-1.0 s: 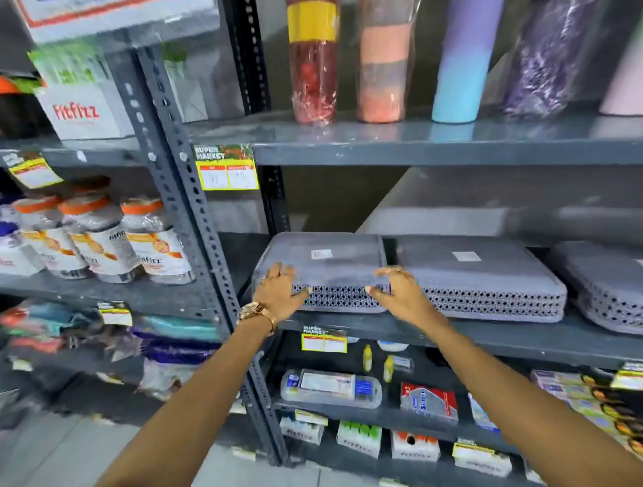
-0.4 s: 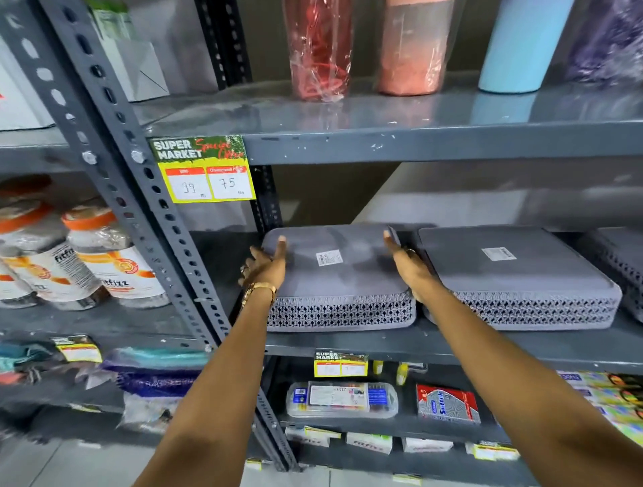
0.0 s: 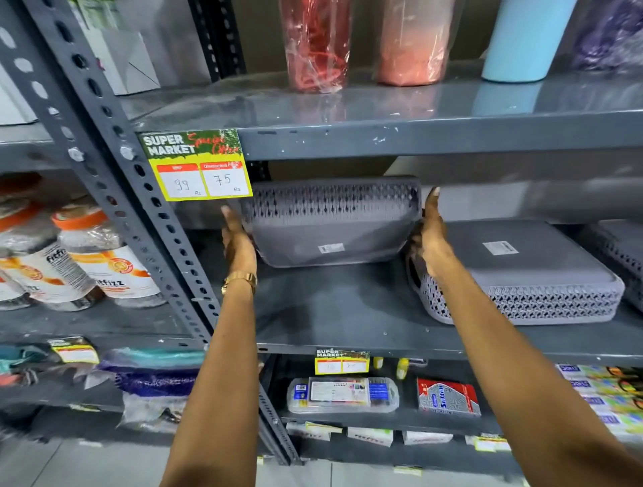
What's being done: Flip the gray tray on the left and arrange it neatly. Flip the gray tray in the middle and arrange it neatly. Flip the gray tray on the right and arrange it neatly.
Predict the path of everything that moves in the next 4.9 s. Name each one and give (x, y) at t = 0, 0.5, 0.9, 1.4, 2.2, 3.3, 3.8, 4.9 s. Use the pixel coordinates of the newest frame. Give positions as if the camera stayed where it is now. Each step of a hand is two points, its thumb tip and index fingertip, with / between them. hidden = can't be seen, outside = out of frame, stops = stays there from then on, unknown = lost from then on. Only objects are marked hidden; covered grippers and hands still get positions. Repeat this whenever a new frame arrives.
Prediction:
gray perforated plastic tray: (332, 223) (331, 271) (331, 278) (301, 277) stops
gray perforated plastic tray: (517, 271) (517, 271) (517, 271) (518, 270) (548, 243) (532, 270) (520, 273) (520, 273)
gray perforated plastic tray: (621, 256) (621, 256) (621, 256) (621, 256) (621, 256) (621, 256) outside outside
left hand: (220, 201)/(232, 224) (252, 287)/(246, 283) (308, 275)/(267, 248) (467, 252)/(444, 244) (479, 210)/(441, 220) outside outside/(610, 243) outside
right hand: (439, 183)/(407, 208) (413, 270)/(411, 271) (417, 284)/(424, 281) (557, 258)/(584, 242) outside/(620, 219) outside outside outside

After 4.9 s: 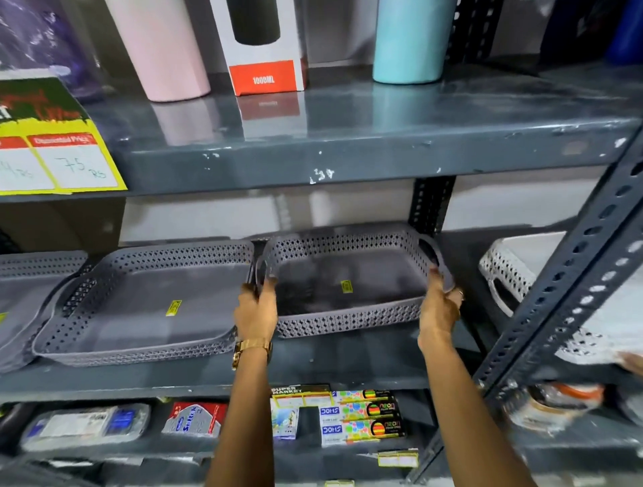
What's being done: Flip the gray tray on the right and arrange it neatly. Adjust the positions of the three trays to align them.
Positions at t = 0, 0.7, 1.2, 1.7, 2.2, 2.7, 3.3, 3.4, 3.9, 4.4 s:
gray perforated plastic tray: (20, 306) (20, 306) outside (19, 310) (41, 291) (11, 319) (15, 315) (19, 312) (22, 311) (17, 317)
gray perforated plastic tray: (156, 303) (156, 303) (158, 303) (164, 298) (170, 286) (149, 321) (150, 317) stops
gray perforated plastic tray: (350, 279) (347, 290) (321, 297) (308, 289) (309, 279) (298, 319) (300, 324) (304, 322) (303, 320) (299, 319)
left hand: (271, 274)/(265, 286) (206, 306)/(195, 293) (39, 327)/(25, 321) (49, 318)/(50, 310) (65, 304)/(63, 298) (30, 343)/(30, 333) (32, 338)/(34, 327) (33, 337)/(35, 326) (30, 335)/(34, 327) (30, 341)/(34, 326)
right hand: (434, 268)/(443, 281) (306, 289)/(319, 269) (218, 304)/(254, 292) (234, 303)/(251, 297) (235, 290)/(258, 266) (225, 326)/(239, 289) (225, 324)/(237, 289) (228, 322)/(243, 295) (229, 328)/(249, 307) (230, 323)/(243, 290)

